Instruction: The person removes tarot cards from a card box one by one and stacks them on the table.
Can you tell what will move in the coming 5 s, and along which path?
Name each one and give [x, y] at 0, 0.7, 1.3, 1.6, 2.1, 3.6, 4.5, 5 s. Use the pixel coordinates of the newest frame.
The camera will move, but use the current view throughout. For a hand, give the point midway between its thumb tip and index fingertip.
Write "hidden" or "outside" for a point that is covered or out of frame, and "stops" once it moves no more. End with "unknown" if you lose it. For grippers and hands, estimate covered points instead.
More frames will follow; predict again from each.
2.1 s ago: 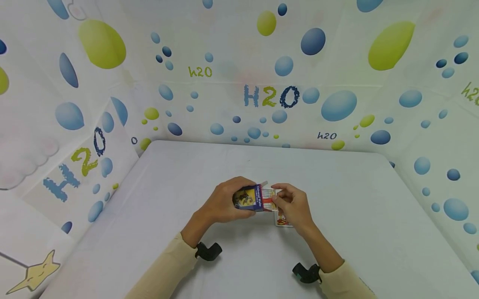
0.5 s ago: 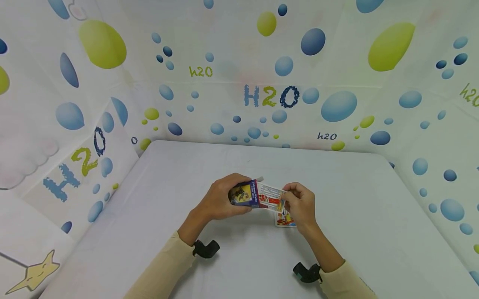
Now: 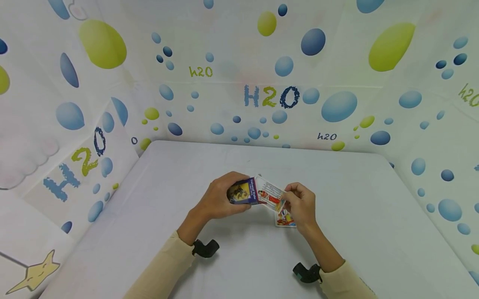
pale tarot card with red-robed figure: [272, 195] [271, 194] [280, 204] [280, 204] [280, 205] [286, 205] [286, 208] [288, 210]
left hand: [245, 192] [246, 193] [251, 199] [251, 200] [251, 200] [244, 194] stops
right hand: [279, 194] [278, 195] [272, 194] [270, 193] [272, 196] [286, 199] [286, 203] [286, 206]

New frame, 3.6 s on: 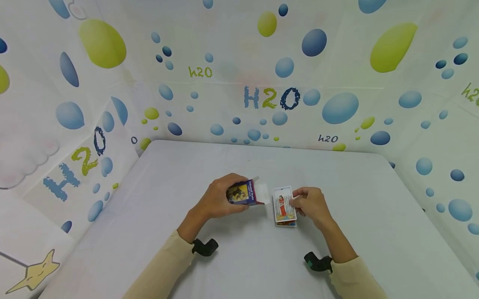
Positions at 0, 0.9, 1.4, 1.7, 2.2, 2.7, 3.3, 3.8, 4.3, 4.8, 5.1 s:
blue and yellow tarot card box: [242, 194] [242, 193] [242, 193] [243, 193] [242, 193] [245, 195] [250, 200] stops
pale tarot card with red-robed figure: [284, 204] [284, 207] [286, 209] [287, 210] [286, 210] [283, 219] stops
left hand: [243, 194] [243, 193] [244, 194] [244, 193] [244, 193] [246, 195] [252, 200] [255, 205] stops
right hand: [286, 199] [285, 203] [286, 205] [286, 205] [287, 202] [284, 192] [272, 191] [265, 203] stops

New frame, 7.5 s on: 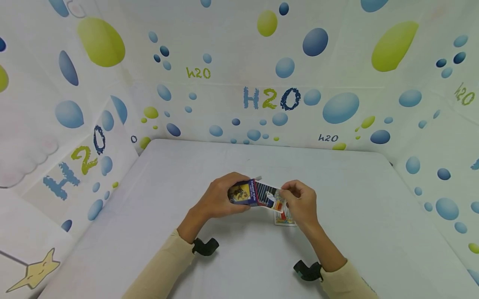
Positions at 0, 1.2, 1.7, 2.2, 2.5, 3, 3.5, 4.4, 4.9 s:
dark tarot card with horizontal stripes: [269, 197] [270, 199] [271, 202] [271, 203] [273, 203] [276, 198] [281, 198] [283, 206] [283, 207]
right hand: [276, 189] [274, 196] [272, 197] [270, 193] [272, 194] [277, 192] [283, 195] [285, 202] [285, 203]

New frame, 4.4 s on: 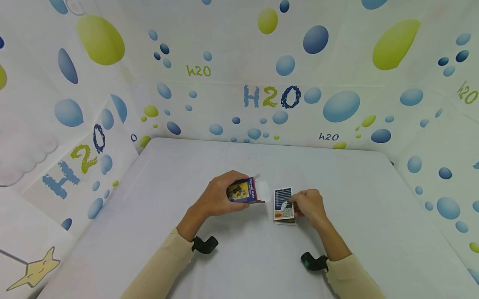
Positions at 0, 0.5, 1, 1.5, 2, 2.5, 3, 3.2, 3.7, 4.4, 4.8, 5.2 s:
blue and yellow tarot card box: hidden hidden [242, 190] [242, 191] [242, 192] [245, 194] [251, 200] [252, 201] [254, 203] [253, 202] [251, 200] [249, 199]
dark tarot card with horizontal stripes: [284, 204] [284, 205] [284, 208] [283, 208] [283, 209] [279, 217] stops
right hand: [285, 200] [286, 202] [287, 206] [288, 208] [288, 207] [284, 192] [270, 194] [264, 199] [264, 201] [262, 197] stops

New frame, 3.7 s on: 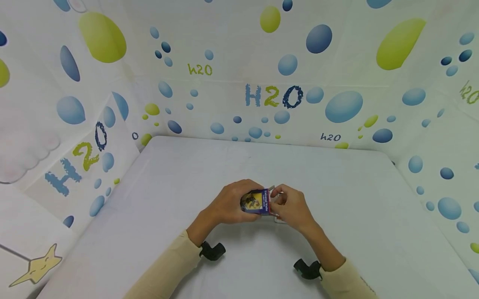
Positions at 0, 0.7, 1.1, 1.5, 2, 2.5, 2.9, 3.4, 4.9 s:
blue and yellow tarot card box: [255, 202] [254, 201] [253, 199] [251, 198] [250, 196] [248, 194] [246, 192] stops
left hand: [257, 203] [255, 202] [254, 200] [253, 199] [251, 197] [250, 196] [248, 193] stops
right hand: [265, 200] [263, 196] [264, 194] [266, 193] [269, 192] [272, 192] [273, 190] [276, 189] [275, 195]

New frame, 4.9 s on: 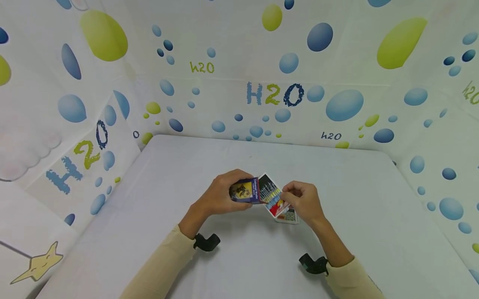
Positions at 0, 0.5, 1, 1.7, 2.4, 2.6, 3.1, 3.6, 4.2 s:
black, blue and red tarot card: [272, 195] [276, 201] [277, 202] [283, 196] [287, 201] [284, 204] [285, 206] stops
right hand: [277, 194] [275, 195] [274, 197] [284, 194] [288, 200] [286, 202] [286, 206] stops

